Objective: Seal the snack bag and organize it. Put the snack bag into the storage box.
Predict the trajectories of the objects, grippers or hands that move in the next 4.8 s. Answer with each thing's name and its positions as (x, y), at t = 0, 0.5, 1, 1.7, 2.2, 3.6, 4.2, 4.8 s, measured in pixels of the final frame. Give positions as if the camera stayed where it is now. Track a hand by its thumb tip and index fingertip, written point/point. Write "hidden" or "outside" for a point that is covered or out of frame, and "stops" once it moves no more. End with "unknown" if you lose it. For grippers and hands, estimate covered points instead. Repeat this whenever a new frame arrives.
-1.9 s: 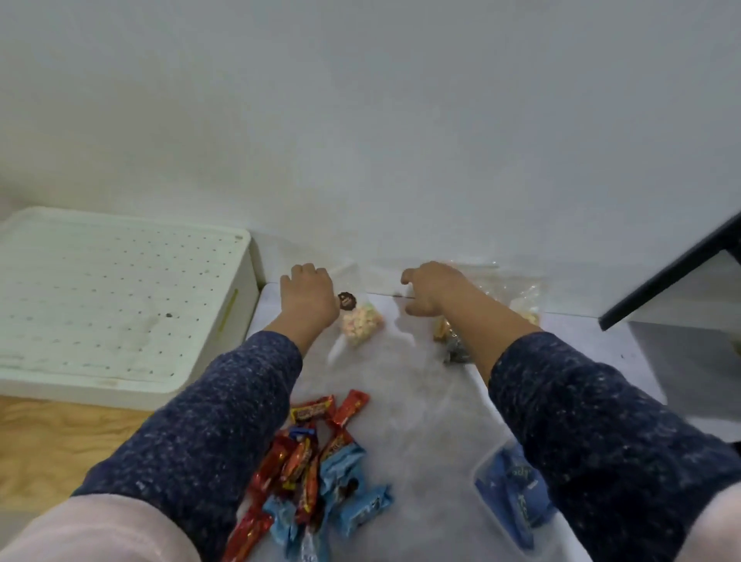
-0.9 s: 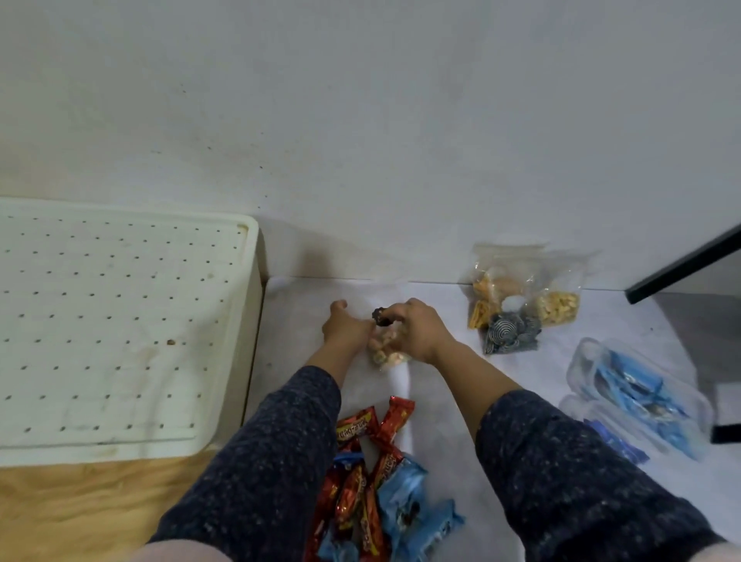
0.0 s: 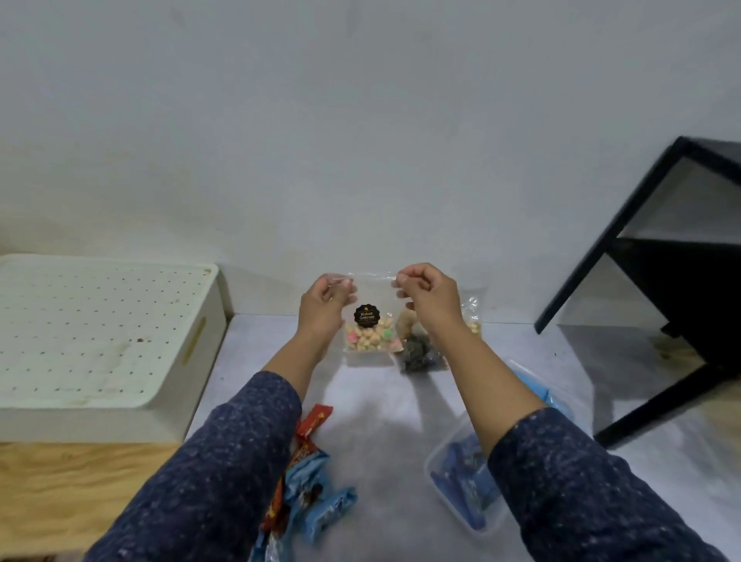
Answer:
clear bag of pastel snacks with black label: (370, 322) (407, 318) (412, 311) (393, 318) (371, 322) (475, 341) (475, 344) hidden
left hand: (349, 280)/(353, 282) (386, 268)/(391, 273) (399, 263)/(403, 265) (397, 261)/(393, 270) (370, 273)/(374, 272) (456, 339)/(460, 322) (421, 315)/(390, 300) (123, 366)/(80, 380)
right hand: (402, 279)/(399, 278) (435, 271)/(427, 274) (433, 264)/(430, 264) (399, 270)/(401, 276) (400, 274)/(386, 271) (493, 324)/(472, 320) (476, 317)/(478, 307) (244, 332)/(276, 340)

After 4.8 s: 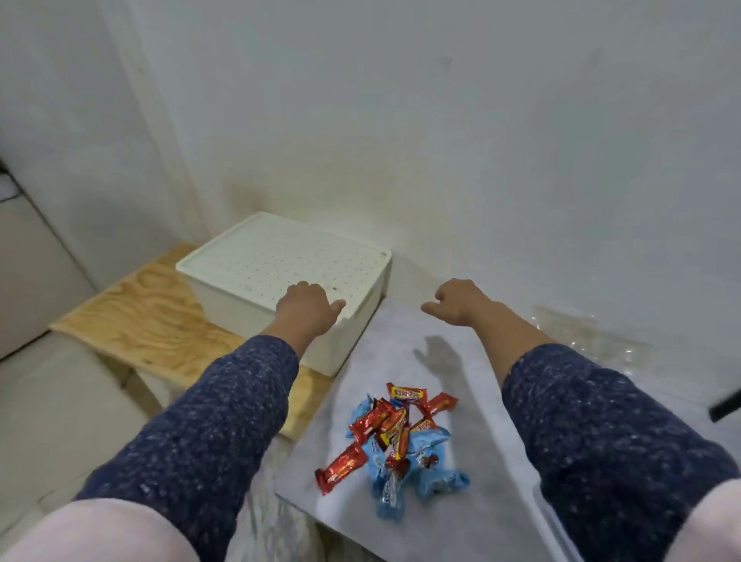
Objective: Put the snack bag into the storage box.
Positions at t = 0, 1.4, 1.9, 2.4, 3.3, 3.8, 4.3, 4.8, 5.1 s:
white perforated box lid: (284, 264) (287, 252) (183, 240) (91, 288) (130, 301) (140, 277) stops
left hand: (341, 298)/(310, 299) (290, 277)/(246, 262) (134, 287)/(89, 273) (21, 332)/outside (97, 324)/(81, 329) (44, 267)/(24, 280) (166, 260)/(149, 255) (436, 337)/(406, 315) (515, 343)/(481, 323)
right hand: (422, 302)/(446, 316) (325, 267)/(355, 243) (179, 272)/(222, 241) (72, 313)/(125, 276) (161, 317)/(175, 311) (109, 280)/(148, 267) (242, 292)/(288, 283) (550, 397)/(589, 380) (633, 407)/(676, 398)

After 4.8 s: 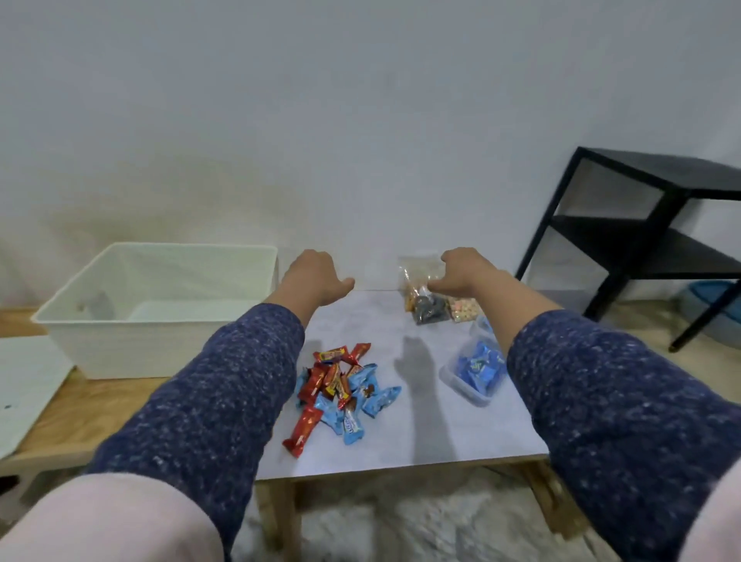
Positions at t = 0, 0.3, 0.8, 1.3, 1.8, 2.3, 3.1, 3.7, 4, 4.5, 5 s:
clear bag of pastel snacks with black label: (462, 306) (462, 306) (462, 306) (461, 301) (457, 286) (376, 249) (222, 237) (243, 297) (249, 293) stops
clear bag of dark striped snacks: (430, 304) (430, 304) (430, 304) (429, 304) (420, 292) (323, 243) (175, 253) (208, 304) stops
left hand: (351, 276)/(321, 273) (398, 268)/(372, 266) (433, 280)/(418, 265) (427, 293)/(419, 276) (416, 277)/(425, 269) (327, 229)/(324, 217) (183, 234)/(175, 224) (198, 288)/(208, 277) (197, 275)/(204, 265) (212, 203)/(193, 195) (314, 197)/(289, 189)
right hand: (431, 283)/(446, 268) (470, 278)/(486, 267) (476, 286)/(478, 268) (458, 294)/(454, 279) (460, 273)/(449, 268) (384, 232)/(376, 223) (231, 227)/(218, 213) (251, 282)/(242, 276) (250, 261)/(246, 255) (285, 219)/(307, 203) (397, 219)/(419, 203)

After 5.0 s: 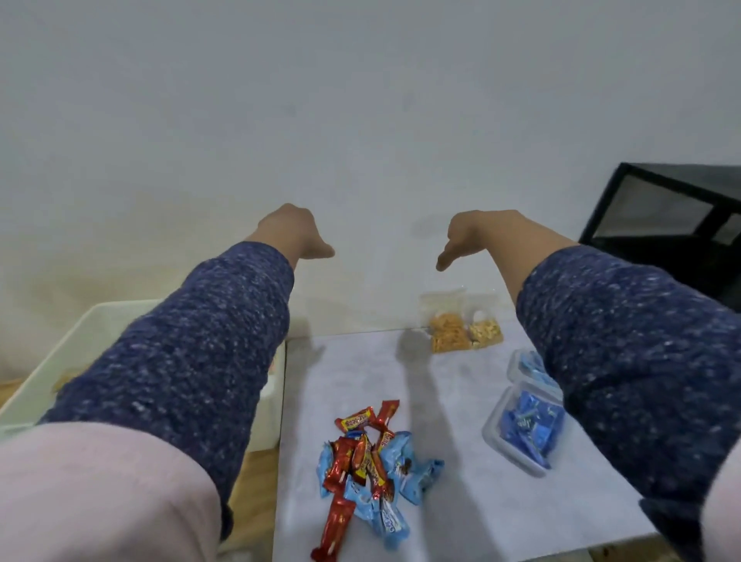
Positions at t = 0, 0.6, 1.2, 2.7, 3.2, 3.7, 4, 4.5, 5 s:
clear bag of orange stick snacks: (448, 327) (448, 327) (449, 330) (222, 302) (171, 362) (203, 375) (206, 381) stops
clear bag of pale yellow snacks: (484, 326) (484, 326) (481, 325) (302, 282) (226, 341) (243, 360) (245, 363) stops
left hand: (332, 250)/(300, 240) (440, 288)/(411, 277) (455, 327)/(441, 313) (233, 300)/(213, 267) (175, 359)/(159, 333) (200, 371)/(194, 351) (205, 374)/(200, 358) (210, 291)/(193, 282) (312, 262)/(289, 252)
right hand: (434, 269)/(454, 246) (515, 293)/(527, 272) (487, 322)/(480, 311) (313, 266)/(295, 249) (241, 332)/(220, 315) (254, 346)/(240, 339) (251, 338)/(248, 336) (258, 294)/(272, 279) (362, 275)/(377, 256)

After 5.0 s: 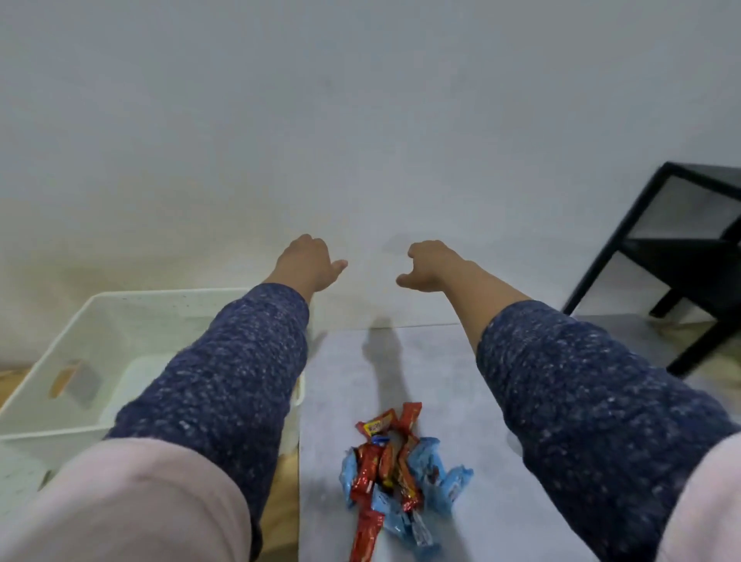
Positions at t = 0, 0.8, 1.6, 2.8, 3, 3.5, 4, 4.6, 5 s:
clear tub of light blue packets: (575, 378) (575, 378) (572, 369) (565, 416) (567, 415) (577, 421) (495, 332) (158, 322) (101, 336)
clear tub of dark blue packets: (548, 447) (548, 447) (548, 447) (548, 447) (542, 462) (556, 468) (487, 383) (163, 395) (99, 392)
left hand: (345, 259)/(316, 246) (520, 307)/(493, 295) (563, 366)/(543, 338) (560, 433)/(548, 384) (570, 447)/(548, 382) (578, 451)/(554, 387) (502, 371)/(466, 301) (141, 379)/(119, 281) (88, 374)/(69, 307)
right hand: (400, 276)/(413, 254) (580, 320)/(586, 302) (571, 360)/(560, 337) (579, 429)/(596, 400) (575, 447)/(595, 403) (598, 467)/(600, 404) (527, 377)/(517, 304) (172, 387)/(206, 278) (101, 381)/(139, 300)

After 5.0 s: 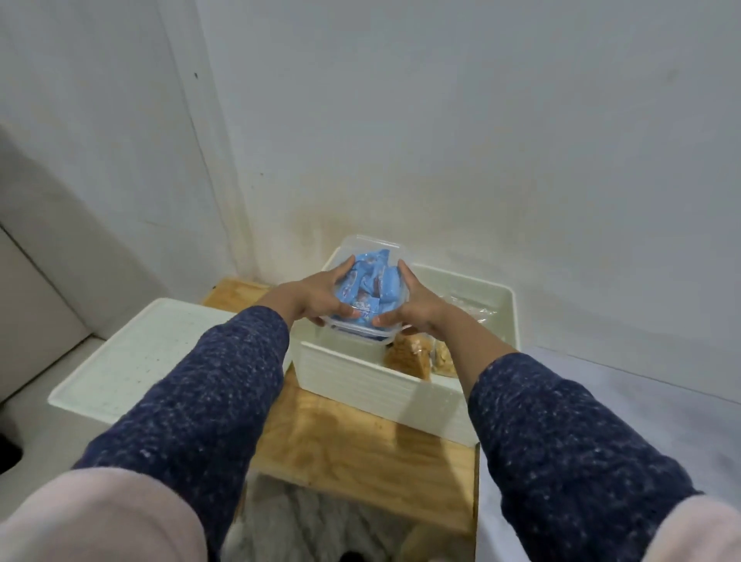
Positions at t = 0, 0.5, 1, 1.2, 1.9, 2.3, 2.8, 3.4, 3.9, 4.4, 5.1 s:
clear tub of light blue packets: (368, 285) (362, 304) (364, 303) (358, 307) stops
clear tub of dark blue packets: (361, 331) (351, 337) (350, 332) (340, 335) stops
bunch of red and blue wrapped candies: (563, 511) (563, 511) (563, 511) (563, 511) (563, 511) (563, 511) (586, 537) (590, 514) (619, 459) (497, 325) (444, 368)
left hand: (361, 315)/(352, 255) (350, 324)/(347, 282) (350, 311)/(346, 295) (349, 298)/(343, 280) (462, 425)/(444, 379) outside/(546, 485) outside/(581, 509) (597, 550)/(576, 526) (645, 499)/(619, 470) (502, 345)/(483, 329) (442, 356)/(437, 329)
right hand: (373, 324)/(400, 263) (359, 328)/(390, 289) (365, 316)/(370, 296) (381, 308)/(390, 292) (529, 464)/(562, 435) outside outside/(608, 528) outside/(643, 544) (695, 512)/(699, 481) (543, 365)/(548, 340) (454, 361)/(473, 331)

